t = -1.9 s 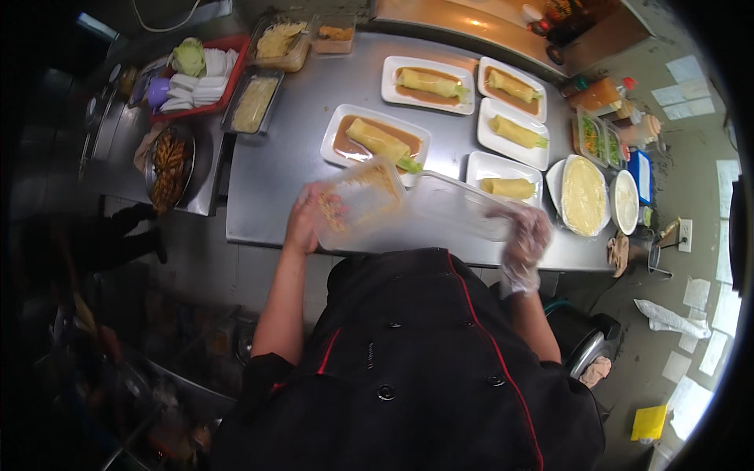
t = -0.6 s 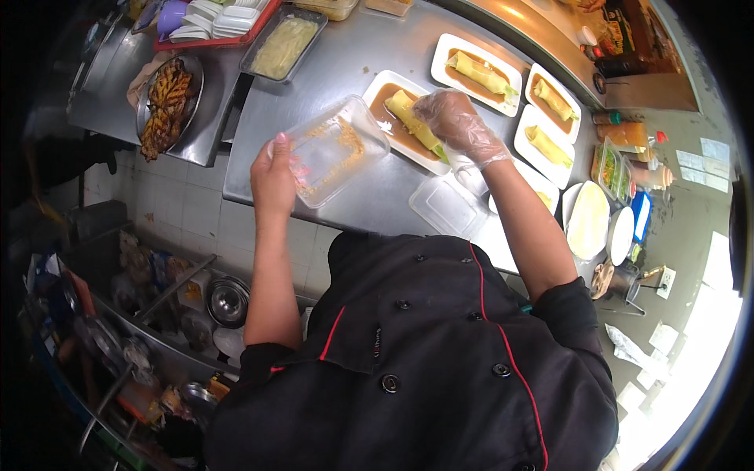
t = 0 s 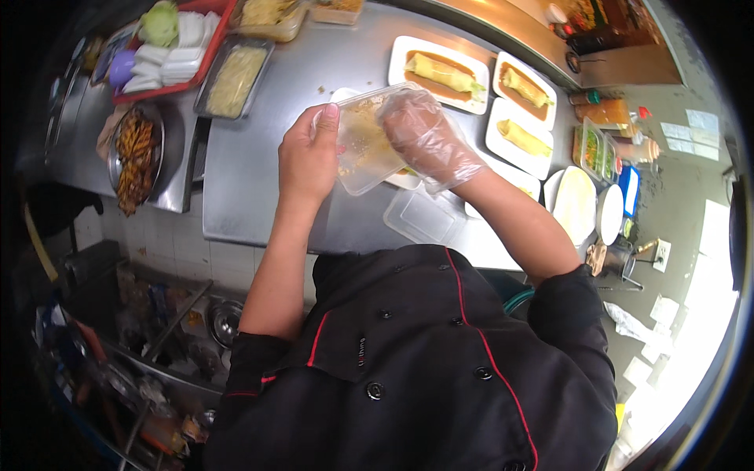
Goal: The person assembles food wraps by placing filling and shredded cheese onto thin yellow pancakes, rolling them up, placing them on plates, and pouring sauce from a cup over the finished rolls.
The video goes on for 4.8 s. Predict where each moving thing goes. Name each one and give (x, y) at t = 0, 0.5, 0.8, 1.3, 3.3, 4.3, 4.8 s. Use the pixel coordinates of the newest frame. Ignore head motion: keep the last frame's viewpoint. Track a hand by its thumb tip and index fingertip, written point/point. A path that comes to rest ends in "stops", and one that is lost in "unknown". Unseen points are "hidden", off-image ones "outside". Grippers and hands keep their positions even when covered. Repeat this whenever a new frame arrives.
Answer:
clear plastic container with crumbs: (371, 138) (378, 103) (376, 102) (465, 91) hidden (251, 175) (251, 175)
pink plastic lid: hidden hidden hidden hidden hidden (592, 332) (498, 228)
small tub of golden topping: hidden hidden hidden hidden hidden (587, 335) (443, 229)
left hand: (327, 104)/(336, 114) (330, 71)/(334, 87) (327, 71)/(332, 84) (442, 49)/(436, 63) (457, 221)/(455, 195) (579, 302)/(601, 300) (405, 197)/(455, 196)
right hand: (399, 126)/(395, 123) (451, 74)/(454, 74) (469, 62)/(472, 64) (483, 95)/(485, 96) (621, 366)/(626, 358) (581, 357)/(610, 345) (497, 247)/(497, 230)

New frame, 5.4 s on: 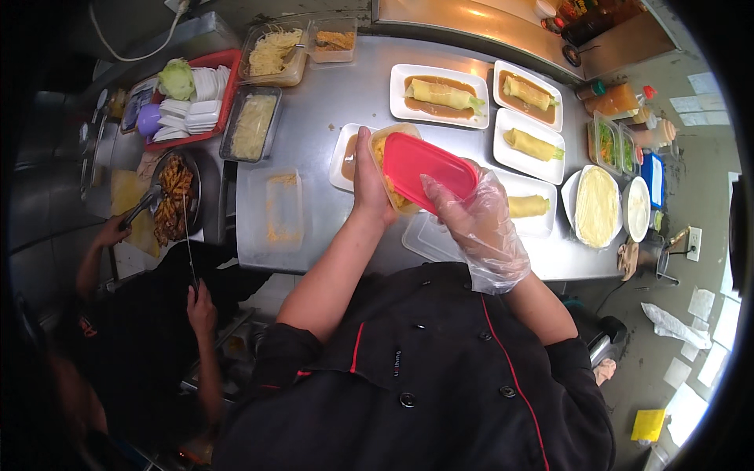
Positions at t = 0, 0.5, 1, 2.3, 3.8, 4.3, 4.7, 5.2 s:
pink plastic lid: (429, 172) (444, 93) (412, 101) (363, 171) (467, 137) (543, 101) (543, 92) (550, 80)
small tub of golden topping: (395, 168) (390, 150) (388, 149) (373, 226) (411, 170) (463, 153) (511, 148) (512, 136)
left hand: (359, 130)/(410, 132) (350, 121)/(388, 122) (343, 115)/(389, 114) (342, 188)/(373, 179) (383, 125)/(427, 134) (454, 106)/(475, 118) (524, 112)/(514, 113) (507, 92)/(525, 123)
right hand: (430, 186)/(435, 171) (446, 112)/(451, 102) (429, 126)/(430, 119) (384, 182)/(384, 167) (446, 174)/(452, 166) (530, 119)/(524, 124) (535, 103)/(541, 115) (549, 106)/(551, 101)

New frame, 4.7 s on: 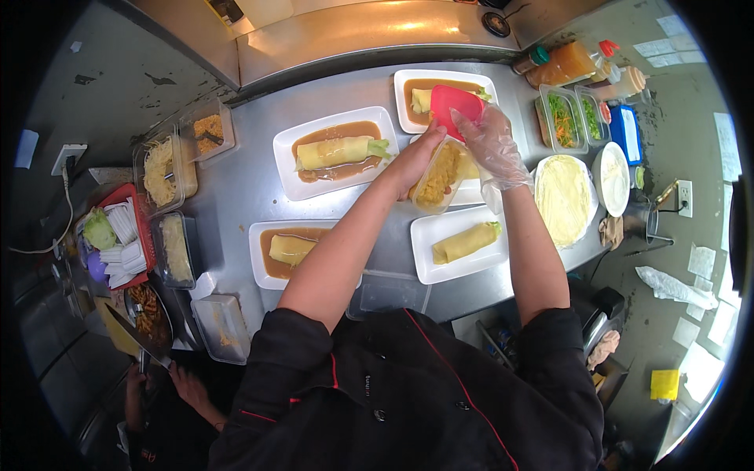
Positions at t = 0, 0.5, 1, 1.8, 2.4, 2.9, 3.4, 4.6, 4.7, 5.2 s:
pink plastic lid: (456, 111) (458, 103) (258, 211) (221, 185) (216, 193) stops
small tub of golden topping: (441, 175) (435, 169) (272, 209) (229, 189) hidden hidden hidden hidden hidden hidden
white plate with sauced roll: (303, 253) (303, 253) (303, 253) (303, 253) (303, 253) (303, 253) (313, 253) (461, 25) stops
white plate with sauced roll: (336, 152) (336, 152) (336, 152) (336, 152) (341, 149) (326, 112) (310, 51) (385, 26) stops
white plate with sauced roll: (444, 99) (444, 99) (444, 99) (444, 99) (444, 99) (444, 99) (444, 99) (444, 99) (444, 99) (405, 108)
left hand: (444, 132)/(438, 126) (413, 118)/(450, 143) (227, 191)/(266, 165) (226, 189)/(216, 190) (286, 143)/(287, 138) (269, 130)/(273, 124) (270, 87)/(272, 82) (365, 69)/(356, 62) (367, 82)/(360, 79) (361, 135)/(357, 132)
right hand: (456, 115)/(469, 123) (471, 121)/(474, 111) (291, 240)/(256, 190) (379, 172)/(373, 174) (364, 186)/(360, 177) (348, 176)/(350, 162) (363, 238)/(357, 227) (490, 62)/(483, 62) (499, 73)/(495, 75) (461, 109)/(458, 105)

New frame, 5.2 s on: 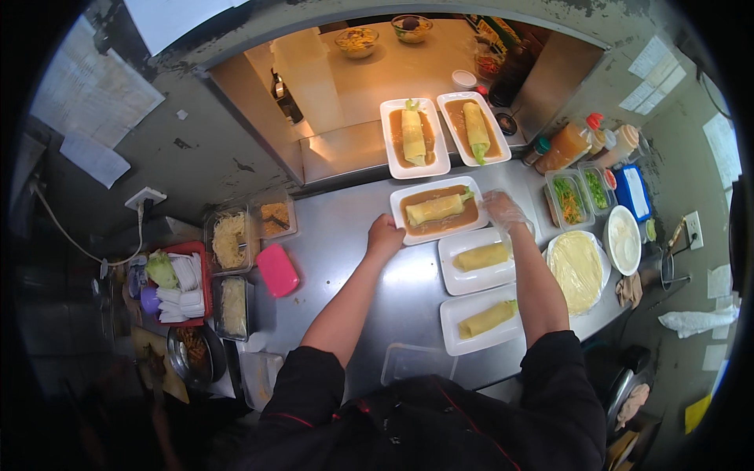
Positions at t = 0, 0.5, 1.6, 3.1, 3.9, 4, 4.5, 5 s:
clear plastic lid: (418, 365) (418, 365) (418, 365) (409, 367) (377, 357) (350, 359) (329, 336) (420, 332)
white plate with sauced roll: (438, 208) (354, 234) (345, 151) stops
beige wiping cloth: (629, 288) (629, 288) (629, 288) (629, 288) (528, 325) (510, 310) (450, 347) (531, 346)
left hand: (403, 231)/(400, 228) (326, 273)/(319, 271) (425, 244)/(420, 242) (371, 363)/(358, 370) (333, 376)/(332, 380) (311, 382)/(310, 386) (297, 360)/(296, 364) (377, 351)/(375, 354)
right hand: (485, 205)/(483, 201) (408, 211)/(402, 205) (490, 340)/(486, 340) (619, 305)/(625, 303) (524, 329)/(531, 315) (506, 306)/(511, 294) (440, 354)/(443, 340) (527, 345)/(541, 335)

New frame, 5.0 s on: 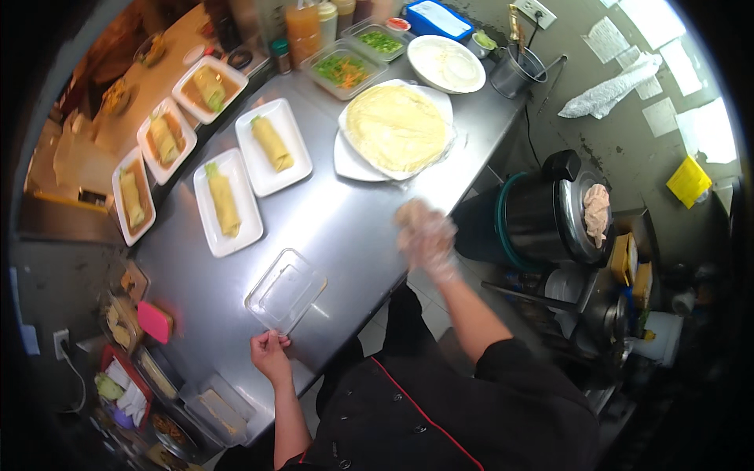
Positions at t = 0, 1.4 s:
clear plastic lid: (285, 291) (328, 235)
beige wiping cloth: (418, 227) (476, 128)
left hand: (270, 332)/(271, 335) (333, 177)/(338, 168)
right hand: (412, 230)/(420, 211) (475, 125)/(483, 110)

